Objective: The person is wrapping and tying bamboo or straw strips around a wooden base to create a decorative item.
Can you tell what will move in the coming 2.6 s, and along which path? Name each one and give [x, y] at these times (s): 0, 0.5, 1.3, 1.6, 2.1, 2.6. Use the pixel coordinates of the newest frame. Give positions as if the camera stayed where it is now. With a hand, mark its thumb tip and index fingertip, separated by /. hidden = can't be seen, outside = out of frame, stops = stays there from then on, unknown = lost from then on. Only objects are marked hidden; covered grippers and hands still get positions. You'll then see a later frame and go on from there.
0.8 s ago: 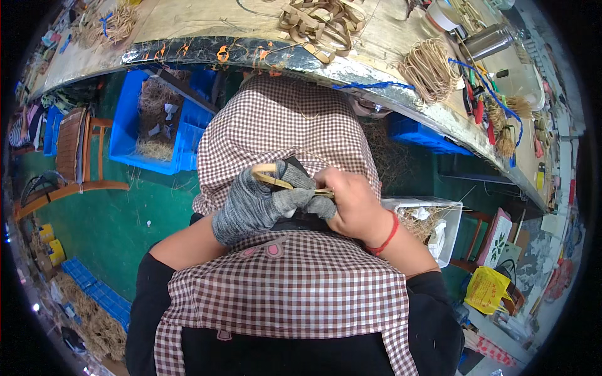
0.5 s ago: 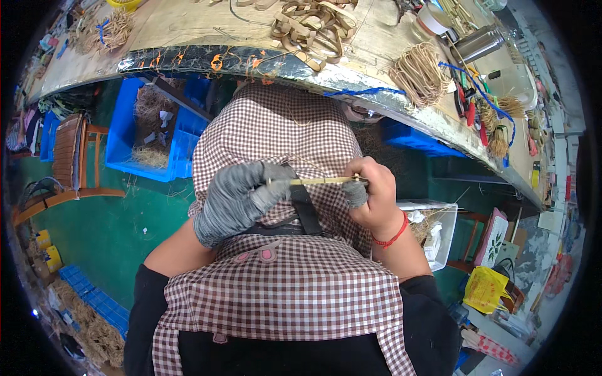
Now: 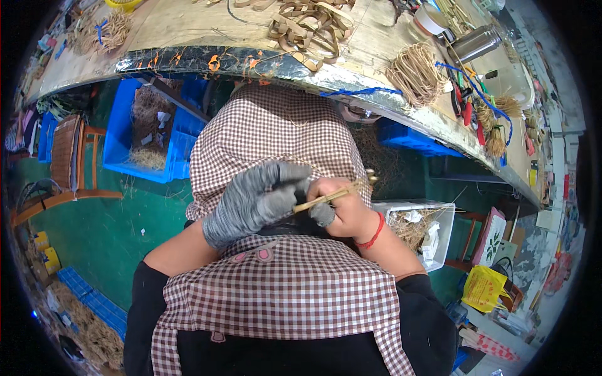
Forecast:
thin bamboo strip: [329, 196] [274, 169] [279, 170] [300, 178] [289, 188] [274, 204]
small metal knife: [336, 193] [315, 206] [374, 187] [354, 197] [337, 198] [336, 200]
left hand: [300, 202]/[307, 180] [280, 163]/[287, 156] [266, 155]/[272, 148] [311, 206]/[316, 187] [298, 206]/[303, 190] [293, 211]/[302, 194]
right hand: [308, 209]/[309, 200] [291, 230]/[300, 219] [348, 181]/[345, 177] [325, 192]/[325, 188] [313, 200]/[318, 186] [313, 205]/[316, 194]

